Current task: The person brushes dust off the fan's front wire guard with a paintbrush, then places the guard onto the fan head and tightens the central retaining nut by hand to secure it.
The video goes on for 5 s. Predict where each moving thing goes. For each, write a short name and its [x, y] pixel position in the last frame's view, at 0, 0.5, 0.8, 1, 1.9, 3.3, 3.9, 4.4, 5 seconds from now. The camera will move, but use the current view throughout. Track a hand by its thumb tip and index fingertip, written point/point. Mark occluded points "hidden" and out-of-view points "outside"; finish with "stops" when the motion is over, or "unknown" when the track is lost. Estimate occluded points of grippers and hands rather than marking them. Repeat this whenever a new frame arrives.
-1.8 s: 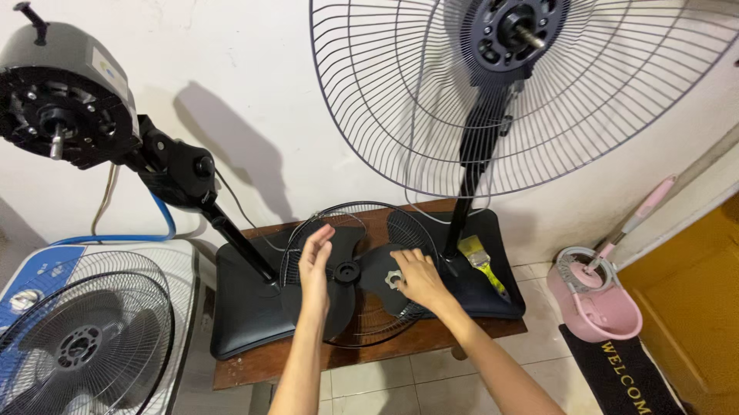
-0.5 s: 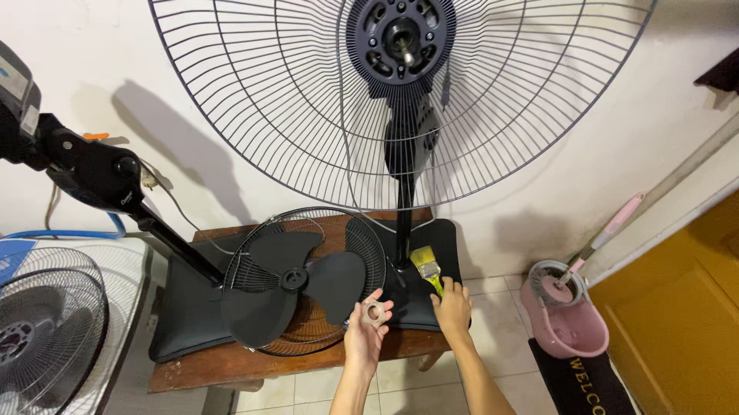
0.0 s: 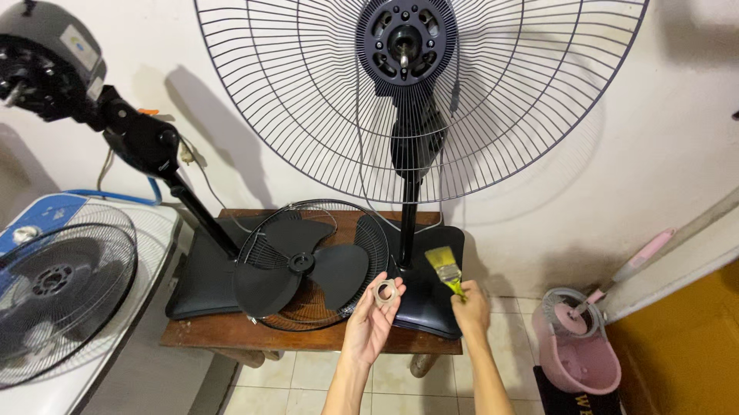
grey star-shaped retaining nut: [386, 293] [406, 294] [378, 290] [356, 288] [343, 290] hidden [358, 295] [357, 278] [357, 268]
yellow-green paintbrush: [448, 273] [460, 307] [418, 316] [442, 313] [437, 320] [395, 328] [430, 311] [399, 320] [434, 309]
left hand: [368, 289]/[384, 274] [383, 285]/[404, 272] [361, 278]/[385, 263] [338, 278]/[361, 262] [323, 280]/[344, 258] [360, 290]/[363, 285] [337, 282]/[352, 292] [350, 274]/[367, 268] [350, 268]/[354, 274]
right hand: [451, 289]/[460, 282] [483, 321]/[486, 302] [447, 328]/[452, 311] [458, 329]/[465, 311] [460, 344]/[469, 326] [431, 347]/[439, 321] [452, 333]/[460, 311] [430, 337]/[436, 316] [455, 330]/[464, 309]

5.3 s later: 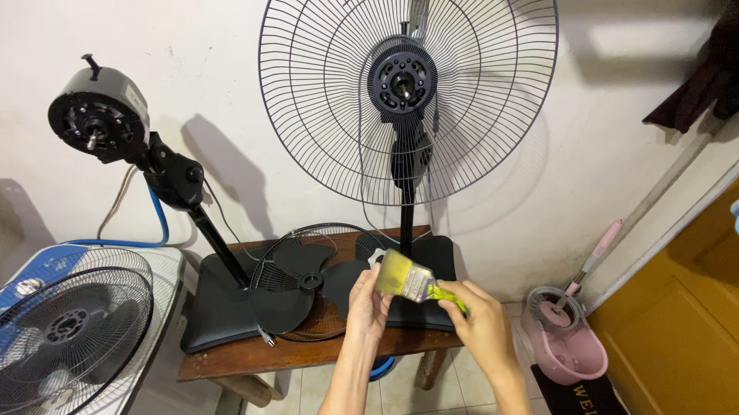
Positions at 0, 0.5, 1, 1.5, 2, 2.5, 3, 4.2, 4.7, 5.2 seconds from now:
grey star-shaped retaining nut: [378, 259] [379, 265] [382, 273] [385, 271] [388, 268] [392, 266] [386, 271] hidden [385, 277] [392, 286]
yellow-green paintbrush: [419, 285] [442, 276] [445, 273] [427, 274] [430, 273] [456, 262] [434, 282] [423, 289] [430, 290] [446, 267]
left hand: [374, 265]/[377, 273] [372, 266]/[375, 270] [374, 266]/[378, 263] [381, 268]/[386, 256] [397, 276]/[393, 255] [386, 270]/[384, 251] [369, 263]/[387, 248] [370, 266]/[391, 257] [371, 263]/[395, 257] [384, 294]/[381, 243]
right hand: [440, 301]/[441, 281] [461, 293]/[464, 277] [463, 291]/[463, 274] [452, 289]/[455, 271] [453, 290]/[455, 272] [472, 284]/[477, 267] [457, 299]/[460, 279] [447, 304]/[448, 286] [453, 301]/[451, 284] [471, 267]/[461, 248]

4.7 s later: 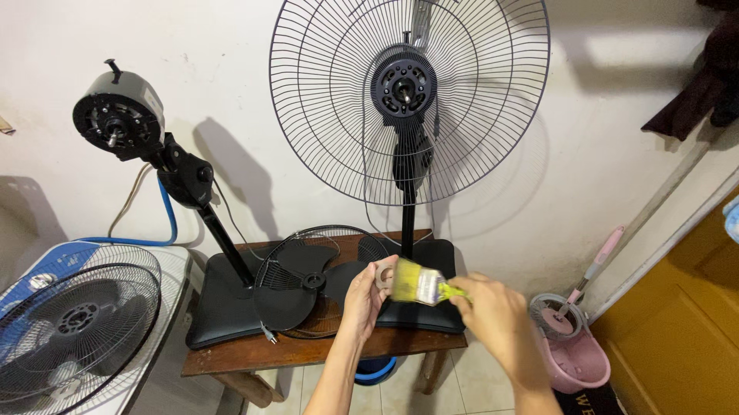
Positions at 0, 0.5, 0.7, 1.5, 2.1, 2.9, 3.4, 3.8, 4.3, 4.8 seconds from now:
grey star-shaped retaining nut: [386, 276] [391, 283] [389, 278] [382, 263] hidden hidden [376, 272] [362, 280] [391, 260] [412, 216]
yellow-green paintbrush: [428, 287] [443, 264] [425, 264] [425, 246] [414, 264] [412, 264] [427, 265] [432, 285] [426, 286] [426, 286]
left hand: [372, 261]/[396, 256] [384, 290]/[382, 242] [383, 285]/[382, 235] [373, 255]/[382, 247] [369, 254]/[376, 251] [371, 258]/[385, 255] [364, 267]/[377, 263] [349, 278]/[356, 274] [378, 259]/[384, 264] [401, 213]/[409, 220]
right hand: [451, 298]/[449, 282] [467, 265]/[458, 247] [459, 266]/[446, 246] [455, 256]/[450, 240] [442, 272]/[439, 256] [437, 272]/[436, 257] [445, 275]/[445, 271] [437, 300]/[441, 288] [423, 273]/[427, 251] [417, 225]/[419, 202]

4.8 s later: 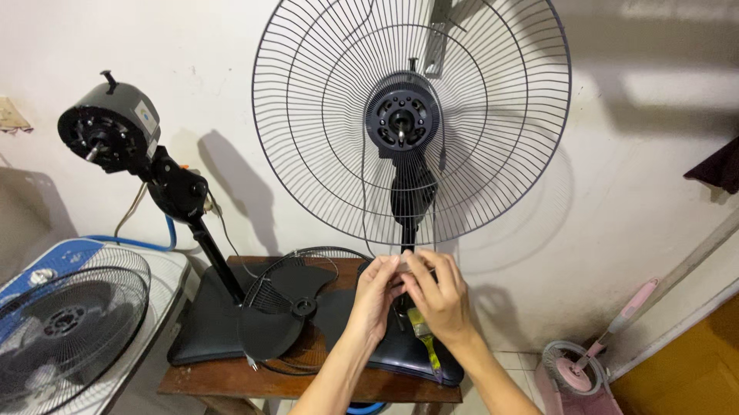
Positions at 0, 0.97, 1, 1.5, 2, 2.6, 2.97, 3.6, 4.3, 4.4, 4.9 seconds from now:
grey star-shaped retaining nut: [403, 263] [399, 131] [400, 131] [403, 126] stops
left hand: [393, 257]/[401, 265] [299, 166]/[265, 124] [298, 166]/[267, 125] [290, 163]/[267, 124] [289, 160]/[268, 123] [290, 161]/[271, 124] [290, 165]/[251, 129] [393, 173]/[385, 120] [401, 166]/[386, 120] stops
right hand: [407, 275]/[409, 251] [396, 148]/[412, 112] [396, 148]/[412, 112] [398, 142]/[413, 106] [398, 142]/[411, 108] [393, 137]/[417, 117] [387, 131]/[423, 125] [408, 142]/[422, 131] [418, 133]/[422, 113] stops

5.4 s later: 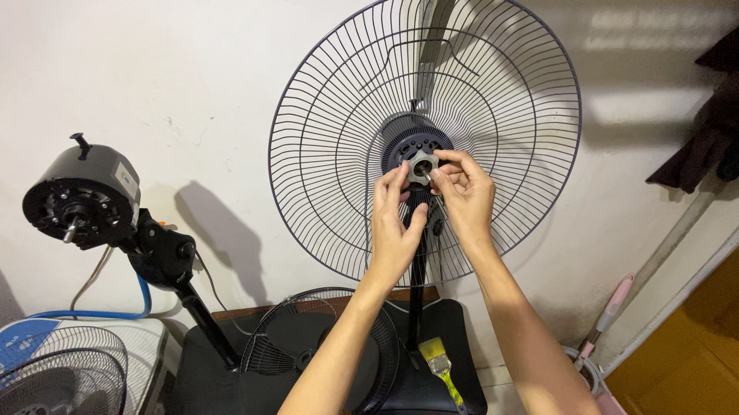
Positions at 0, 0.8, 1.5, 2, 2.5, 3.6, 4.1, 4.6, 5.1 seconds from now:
left hand: [424, 206]/[407, 160] [425, 204]/[406, 157] [426, 194]/[420, 147] [414, 209]/[405, 166] [416, 211]/[405, 166] [315, 223]/[263, 201] [316, 222]/[310, 199] stops
right hand: [433, 172]/[436, 154] [433, 174]/[437, 161] [429, 178]/[433, 178] [428, 182]/[432, 151] [422, 176]/[433, 154] [409, 184]/[433, 150] [425, 184]/[412, 151] [425, 184]/[419, 145] [411, 182]/[429, 142]

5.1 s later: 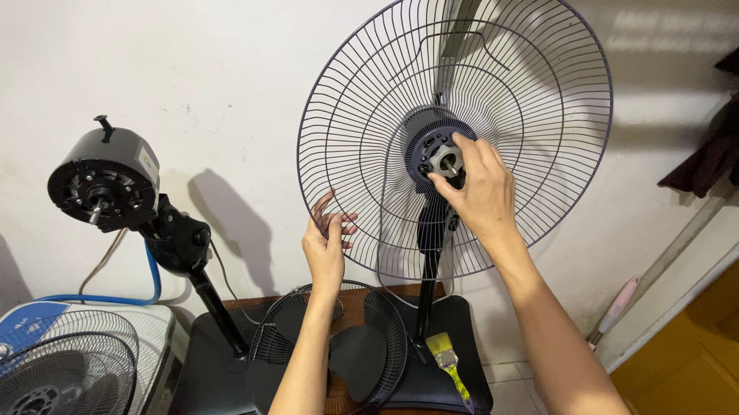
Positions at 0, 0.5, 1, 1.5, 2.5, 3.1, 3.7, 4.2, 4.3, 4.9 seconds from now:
right hand: [434, 177]/[455, 137] [433, 173]/[454, 149] [433, 176]/[451, 146] [425, 164]/[460, 146] [426, 158]/[461, 151] [429, 176]/[467, 155] [450, 181]/[440, 147] [436, 181]/[453, 146] [436, 180]/[453, 145] [423, 164]/[466, 163]

